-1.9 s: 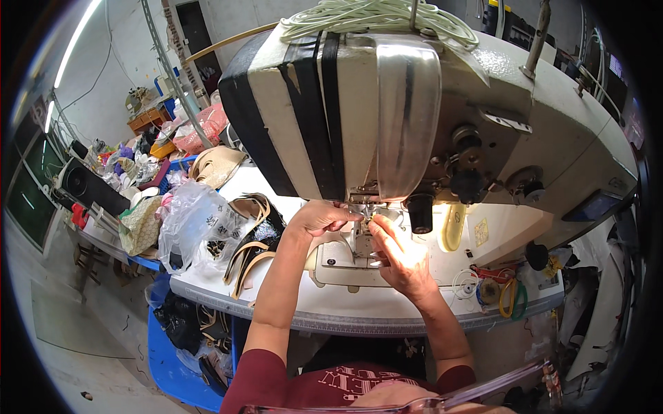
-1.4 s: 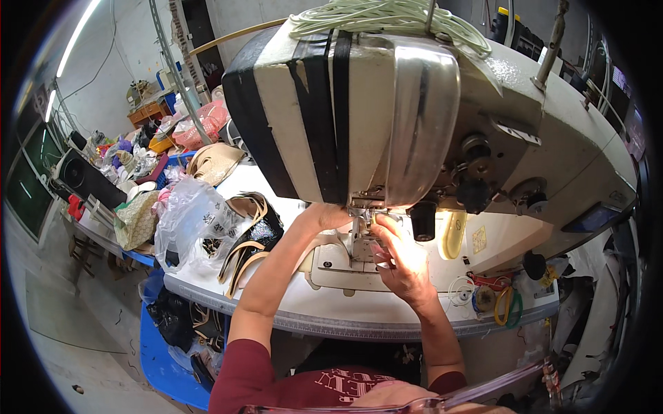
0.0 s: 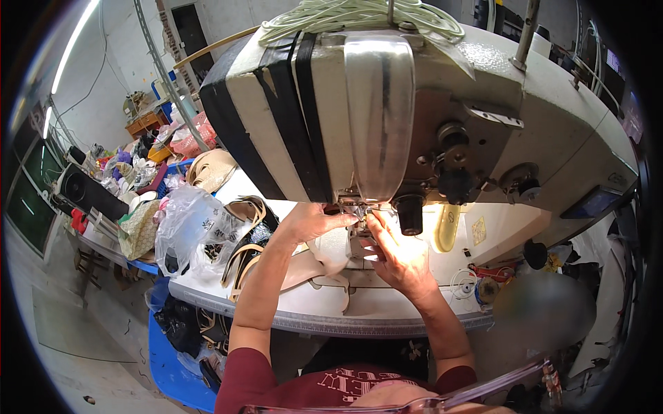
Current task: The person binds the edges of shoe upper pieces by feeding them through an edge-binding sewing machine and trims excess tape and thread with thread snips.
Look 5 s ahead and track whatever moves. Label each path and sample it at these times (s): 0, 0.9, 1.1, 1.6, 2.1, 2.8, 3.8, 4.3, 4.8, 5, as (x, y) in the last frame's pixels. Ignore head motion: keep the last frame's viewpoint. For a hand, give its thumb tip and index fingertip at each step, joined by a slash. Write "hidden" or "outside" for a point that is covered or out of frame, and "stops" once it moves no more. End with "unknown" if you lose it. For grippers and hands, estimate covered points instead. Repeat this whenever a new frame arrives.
black shoe upper with beige binding: (337, 240) (342, 278) (325, 274) (319, 259) (319, 261) (319, 263) (345, 261) (358, 267) (354, 275) (351, 276)
thread snips: (375, 253) (374, 255) hidden hidden hidden hidden hidden (383, 264) (379, 258) (377, 256)
left hand: (352, 218)/(355, 200) (361, 229)/(359, 222) (359, 220)/(357, 222) (357, 217)/(349, 218) (356, 219)/(355, 214) (355, 222)/(354, 208) (357, 254)/(356, 259) (368, 262)/(365, 272) (369, 251)/(351, 263) (365, 239)/(355, 254)
right hand: (375, 244)/(371, 217) (386, 249)/(372, 224) (409, 271)/(403, 254) (519, 261)/(525, 247) (518, 261)/(525, 246) (515, 265)/(528, 247) (418, 252)/(424, 236) (386, 251)/(379, 227) (386, 251)/(371, 222) (383, 249)/(370, 220)

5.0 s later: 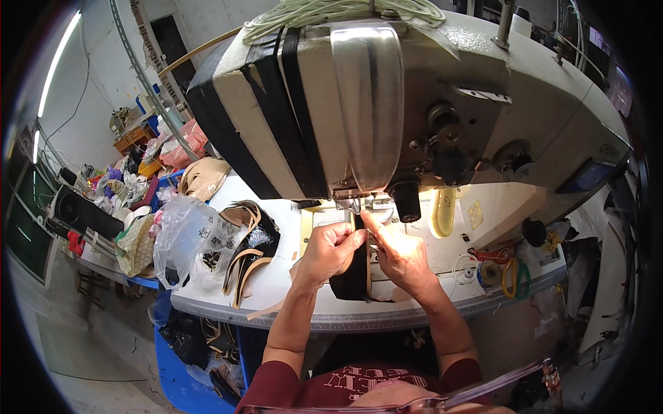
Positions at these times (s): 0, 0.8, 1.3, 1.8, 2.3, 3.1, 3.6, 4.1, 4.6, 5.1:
black shoe upper with beige binding: (352, 271) (349, 267) (345, 248) (344, 231) (359, 223) (368, 250) (364, 236) (354, 221) (352, 217) (347, 217)
thread snips: (376, 249) (381, 263) (378, 248) (399, 258) (401, 252) (408, 265) (404, 253) (395, 244) (384, 257) (377, 275)
left hand: (363, 233)/(354, 249) (367, 293)/(363, 276) (367, 274)/(366, 264) (369, 251)/(374, 253) (368, 232)/(374, 238) (364, 232)/(369, 237) (358, 226)/(363, 229) (361, 230)/(361, 245) (353, 224)/(348, 240) (337, 205)/(343, 209)
right hand: (382, 242)/(366, 213) (366, 265)/(372, 261) (368, 248)/(375, 248) (386, 260)/(390, 252) (381, 250)/(385, 236) (387, 261)/(385, 251) (383, 247)/(383, 233) (375, 236)/(374, 222) (370, 248)/(368, 228) (367, 272)/(362, 254)

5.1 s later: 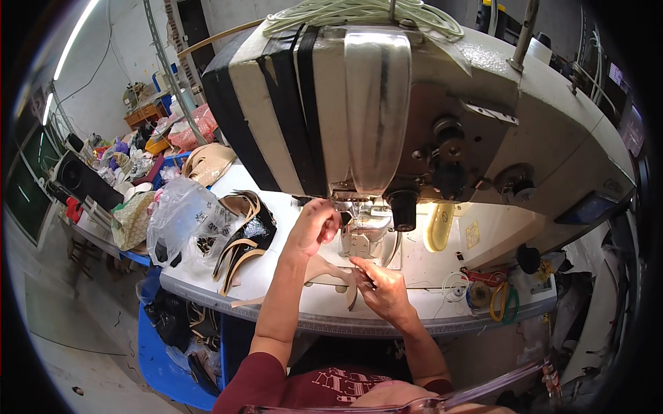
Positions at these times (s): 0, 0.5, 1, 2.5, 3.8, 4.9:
black shoe upper with beige binding: (344, 218) (317, 201) (303, 192) (300, 201) stops
black shoe upper with beige binding and lining: (319, 267) (312, 266) (304, 267) (309, 267) (302, 282) (331, 273)
thread snips: (366, 280) (357, 302) (361, 304) (372, 299) (377, 292) hidden
left hand: (336, 206)/(341, 211) (321, 158)/(323, 154) (300, 189)/(292, 187) (327, 148)/(334, 136) (315, 269)/(315, 251) (338, 282)/(335, 258)
right hand: (356, 276)/(354, 258) (357, 300)/(355, 290) (359, 304)/(355, 295) (364, 302)/(366, 285) (368, 289)/(372, 280) (373, 282)/(365, 280)

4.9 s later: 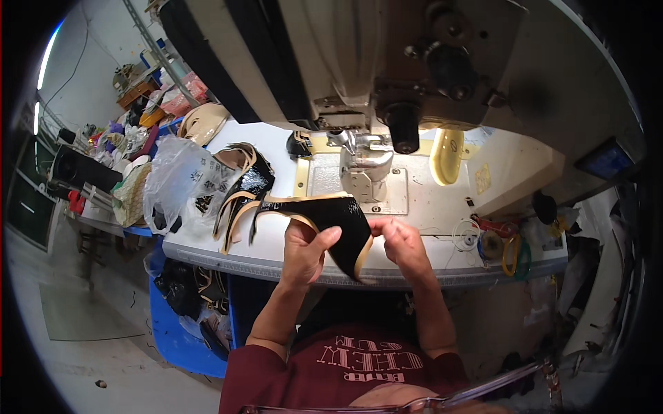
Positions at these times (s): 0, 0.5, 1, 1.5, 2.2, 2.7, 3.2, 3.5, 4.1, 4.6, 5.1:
black shoe upper with beige binding and lining: (329, 219) (320, 181) (325, 166) (331, 165) (343, 163) (352, 173) (354, 178) (352, 169) (359, 164) (352, 171) (350, 162)
thread snips: hidden (400, 219) (409, 209) (415, 208) (402, 220) (392, 246) (381, 234) (379, 214) (379, 198) (430, 198) (460, 199)
small metal buckle: (469, 202) (469, 202) (469, 202) (469, 202) (469, 202) (469, 202) (469, 202) (469, 202) (469, 202) (469, 202) (427, 208)
left hand: (338, 229)/(333, 202) (352, 190)/(352, 181) (351, 167)/(353, 163) (358, 176)/(365, 184) (364, 184)/(365, 203) (365, 206)/(369, 221) (356, 210)/(362, 222) (352, 190)/(360, 202) (353, 180)/(351, 167) (340, 168)/(339, 161) (340, 216)/(337, 205)
right hand: (377, 228)/(368, 226) (378, 215)/(382, 209) (387, 205)/(387, 200) (391, 205)/(388, 195) (378, 215)/(375, 197) (374, 235)/(374, 215) (364, 222)/(366, 206) (361, 204)/(361, 189) (364, 187)/(370, 175) (437, 226)/(439, 223) (465, 204)/(467, 202)

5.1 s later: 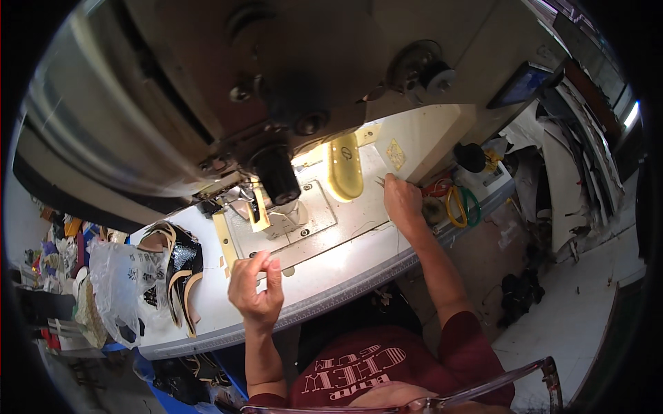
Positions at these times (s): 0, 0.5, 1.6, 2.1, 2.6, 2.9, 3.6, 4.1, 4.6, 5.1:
thread snips: (382, 182) (339, 243) (342, 246) (327, 255) (305, 210) (300, 212) (300, 215) hidden hidden hidden
small metal buckle: (346, 211) (302, 239) (303, 262) (285, 247) (263, 228) (256, 232) (260, 228) hidden hidden hidden
left hand: (272, 260)/(264, 252) (307, 250)/(310, 243) (301, 260)/(303, 258) (300, 264)/(300, 259) (266, 226)/(272, 223) (250, 211)/(266, 227) (259, 205)/(264, 230) (260, 210)/(266, 231) (260, 215)/(270, 227) (255, 203)/(261, 219)
right hand: (389, 185)/(390, 182) (314, 242)/(309, 237) (316, 262)/(314, 249) (305, 266)/(310, 266) (279, 220)/(284, 228) (272, 224)/(277, 230) (270, 225)/(272, 231) (285, 236)/(271, 226) (288, 235)/(273, 227) (306, 174)/(309, 178)

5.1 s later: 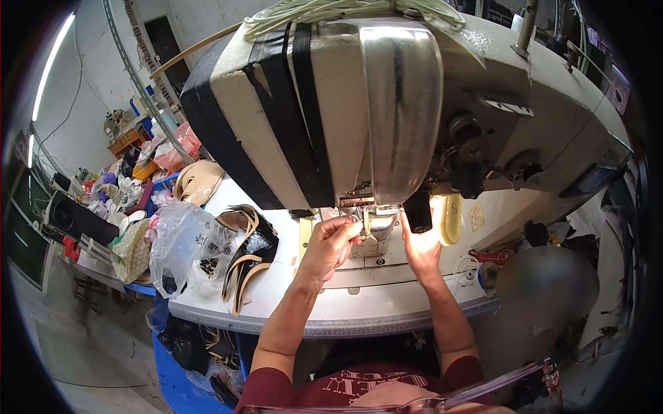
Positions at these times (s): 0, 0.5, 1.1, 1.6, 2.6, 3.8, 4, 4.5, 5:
black shoe upper with beige binding and lining: (365, 224) (362, 225) (360, 220) (353, 220) (362, 222) (355, 219) (358, 238) (359, 228) (333, 233)
thread snips: hidden hidden (377, 263) (373, 260) (388, 249) (388, 249) (394, 256) (389, 258) hidden
left hand: (355, 223)/(357, 238) (355, 225)/(354, 229) (356, 221)/(357, 224) (348, 217)/(343, 222) (349, 220)/(349, 206) (342, 224)/(348, 217) (359, 246)/(346, 237) (363, 236)/(353, 224) (345, 219)/(346, 221)
right hand: (403, 213)/(405, 217) (394, 238)/(391, 229) (373, 247)/(369, 236) (378, 250)/(363, 230) (381, 244)/(372, 221) (384, 240)/(375, 220) (386, 246)/(374, 226) (388, 250)/(378, 234) (529, 243)/(535, 228)

